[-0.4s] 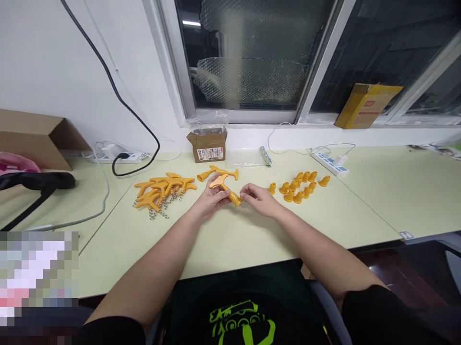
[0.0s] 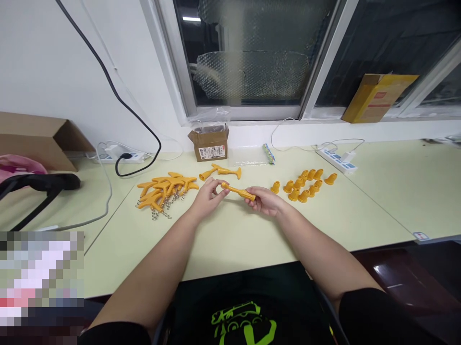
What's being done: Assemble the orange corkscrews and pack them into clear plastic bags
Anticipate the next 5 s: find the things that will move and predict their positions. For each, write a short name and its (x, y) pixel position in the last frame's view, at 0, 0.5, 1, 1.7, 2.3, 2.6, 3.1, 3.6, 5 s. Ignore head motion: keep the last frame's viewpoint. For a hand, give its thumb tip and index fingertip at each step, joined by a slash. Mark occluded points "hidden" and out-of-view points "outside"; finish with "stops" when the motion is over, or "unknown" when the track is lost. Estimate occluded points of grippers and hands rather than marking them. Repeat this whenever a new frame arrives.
orange T-handle corkscrew: (228, 187) (214, 187) (198, 193) (191, 194) (189, 194) stops
orange T-handle corkscrew: (236, 172) (236, 172) (236, 172) (236, 172) (241, 173) (241, 179) (241, 197) (231, 190) (206, 196)
orange corkscrew sleeve cap: (248, 196) (253, 189) (280, 190) (287, 197) stops
orange corkscrew sleeve cap: (223, 172) (223, 172) (223, 172) (223, 172) (227, 175) (230, 196) (255, 189) (250, 193) (276, 192)
left hand: (228, 190)/(228, 186) (213, 181)/(210, 183) (205, 195)/(199, 189) (192, 198)/(193, 193) (213, 193)/(212, 189) (222, 200)/(225, 188) (236, 203)/(239, 197) (233, 195)/(228, 184) (200, 203)/(206, 196)
right hand: (245, 190)/(244, 194) (253, 194)/(253, 194) (278, 191)/(279, 189) (243, 194)/(237, 186) (232, 186)/(232, 174) (229, 207)/(232, 195) (255, 184)/(246, 188) (252, 195)/(242, 191) (277, 194)/(274, 193)

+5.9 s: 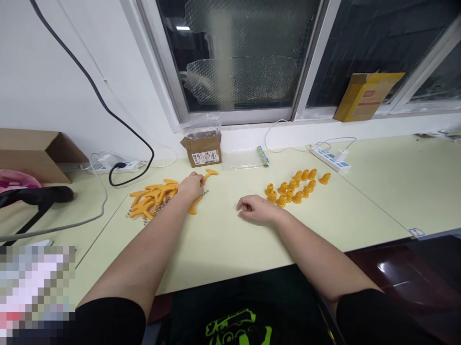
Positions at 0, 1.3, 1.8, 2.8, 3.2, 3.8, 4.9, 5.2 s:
orange T-handle corkscrew: (210, 172) (228, 198) (222, 207) (222, 193) (220, 188) (168, 215) (158, 219) (165, 209)
orange corkscrew sleeve cap: (203, 179) (247, 206) (238, 208) (246, 197) (245, 199) (282, 209) (312, 198) (313, 198)
left hand: (201, 189)/(203, 186) (232, 196)/(229, 189) (227, 199)/(225, 192) (220, 189)/(222, 190) (220, 184)/(217, 188) (176, 219)/(159, 203) (162, 221)/(155, 208) (164, 226)/(162, 209)
right hand: (242, 215)/(239, 212) (241, 202)/(242, 200) (237, 214)/(233, 210) (241, 200)/(238, 196) (239, 202)/(237, 199) (278, 210)/(276, 206) (312, 209)/(319, 194) (313, 211)/(318, 200)

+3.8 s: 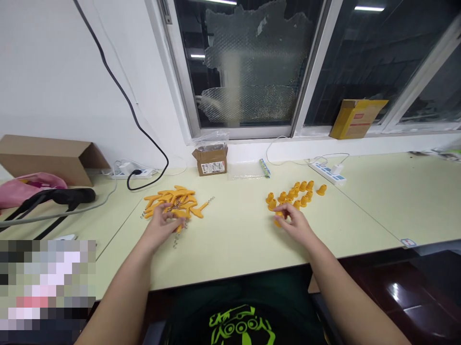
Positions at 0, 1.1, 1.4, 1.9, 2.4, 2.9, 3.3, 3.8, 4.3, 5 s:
orange T-handle corkscrew: (198, 210) (198, 210) (198, 210) (198, 210) (198, 210) (198, 210) (198, 210) (201, 210) (208, 214) (214, 195)
orange T-handle corkscrew: (180, 217) (170, 220) (176, 212) stops
orange corkscrew sleeve cap: (281, 215) (309, 206) (313, 205) stops
orange corkscrew sleeve cap: (269, 198) (269, 198) (269, 198) (269, 198) (269, 198) (270, 198) (280, 193) (282, 189) stops
left hand: (187, 220)/(172, 206) (172, 223)/(167, 211) (174, 228)/(172, 213) (175, 219)/(171, 206) (174, 219)/(172, 204) (174, 216)/(172, 208) (177, 215)/(174, 206) (194, 220)/(201, 208) (205, 219)/(209, 215) (217, 189)/(210, 190)
right hand: (278, 216)/(276, 212) (310, 218)/(316, 204) (311, 219)/(316, 209) (310, 217)/(319, 208) (282, 229)/(276, 211) (246, 210)/(248, 197) (260, 204)/(262, 193) (269, 203)/(266, 196) (296, 206)/(296, 199) (292, 206)/(295, 202)

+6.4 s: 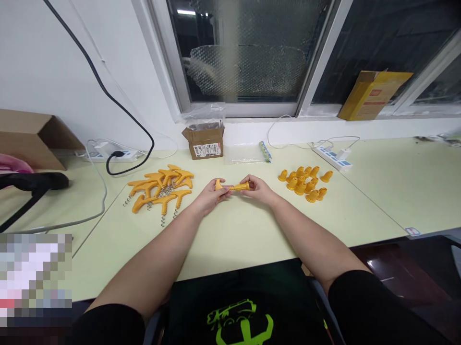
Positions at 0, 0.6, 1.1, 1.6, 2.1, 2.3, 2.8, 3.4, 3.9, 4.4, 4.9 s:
orange T-handle corkscrew: (180, 196) (180, 196) (180, 196) (180, 196) (180, 196) (180, 196) (180, 196) (180, 196) (187, 191) (193, 194) (214, 194)
orange T-handle corkscrew: (221, 186) (221, 189) (218, 186) (218, 185) (218, 185) (217, 185) (218, 185) (230, 174) stops
orange corkscrew sleeve cap: (242, 187) (239, 190) (241, 186) (238, 185) (238, 184) (238, 184) (238, 185) (236, 183) stops
orange corkscrew sleeve cap: (282, 175) (282, 175) (282, 175) (282, 175) (282, 175) (282, 175) (282, 175) (282, 175) (284, 173) (278, 178) (254, 180)
left hand: (231, 188)/(223, 182) (236, 194)/(221, 186) (233, 189)/(217, 182) (233, 189)/(217, 182) (232, 188)/(218, 183) (231, 188)/(216, 182) (231, 189)/(217, 181) (229, 195)/(230, 186) (187, 198)/(186, 190) (193, 199)/(191, 192) (216, 189)/(211, 188)
right hand: (241, 193)/(242, 186) (238, 189)/(241, 191) (239, 192)/(240, 181) (241, 185)/(240, 183) (240, 185)/(240, 180) (241, 191)/(241, 180) (241, 191)/(241, 184) (234, 190)/(242, 184) (280, 170)/(282, 166) (280, 174)/(280, 173) (252, 183)/(249, 181)

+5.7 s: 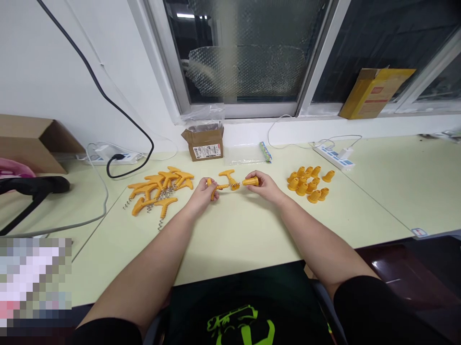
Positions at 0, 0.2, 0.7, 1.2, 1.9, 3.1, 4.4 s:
orange T-handle corkscrew: (214, 186) (218, 187) (220, 190) (223, 193) (221, 192) (242, 168) (243, 173)
orange corkscrew sleeve cap: (251, 182) (247, 184) (244, 188) (245, 196) (244, 194) (257, 182) (246, 182)
left hand: (220, 182)/(213, 183) (224, 183)/(217, 183) (235, 191)/(221, 188) (237, 199)/(222, 192) (237, 197)/(220, 190) (235, 198)/(235, 180) (196, 190)/(191, 182)
right hand: (246, 188)/(247, 181) (243, 190)/(243, 183) (240, 194)/(239, 188) (236, 189)/(240, 198) (239, 187)/(240, 195) (256, 178)/(257, 176) (274, 173)/(275, 171)

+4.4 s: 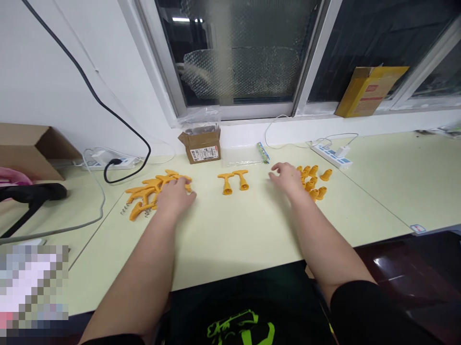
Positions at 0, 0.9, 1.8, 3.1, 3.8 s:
orange T-handle corkscrew: hidden (211, 198) (207, 191) (215, 191) (221, 199)
orange corkscrew sleeve cap: hidden (266, 183) (248, 187) (239, 188) (244, 199)
left hand: (194, 193)/(188, 184) (211, 199)/(213, 192) (207, 189)/(204, 183) (230, 193)/(218, 186) (235, 206)/(223, 197)
right hand: (271, 173)/(272, 171) (265, 183)/(265, 179) (250, 193)/(248, 185) (238, 194)/(238, 187) (237, 193)/(239, 204)

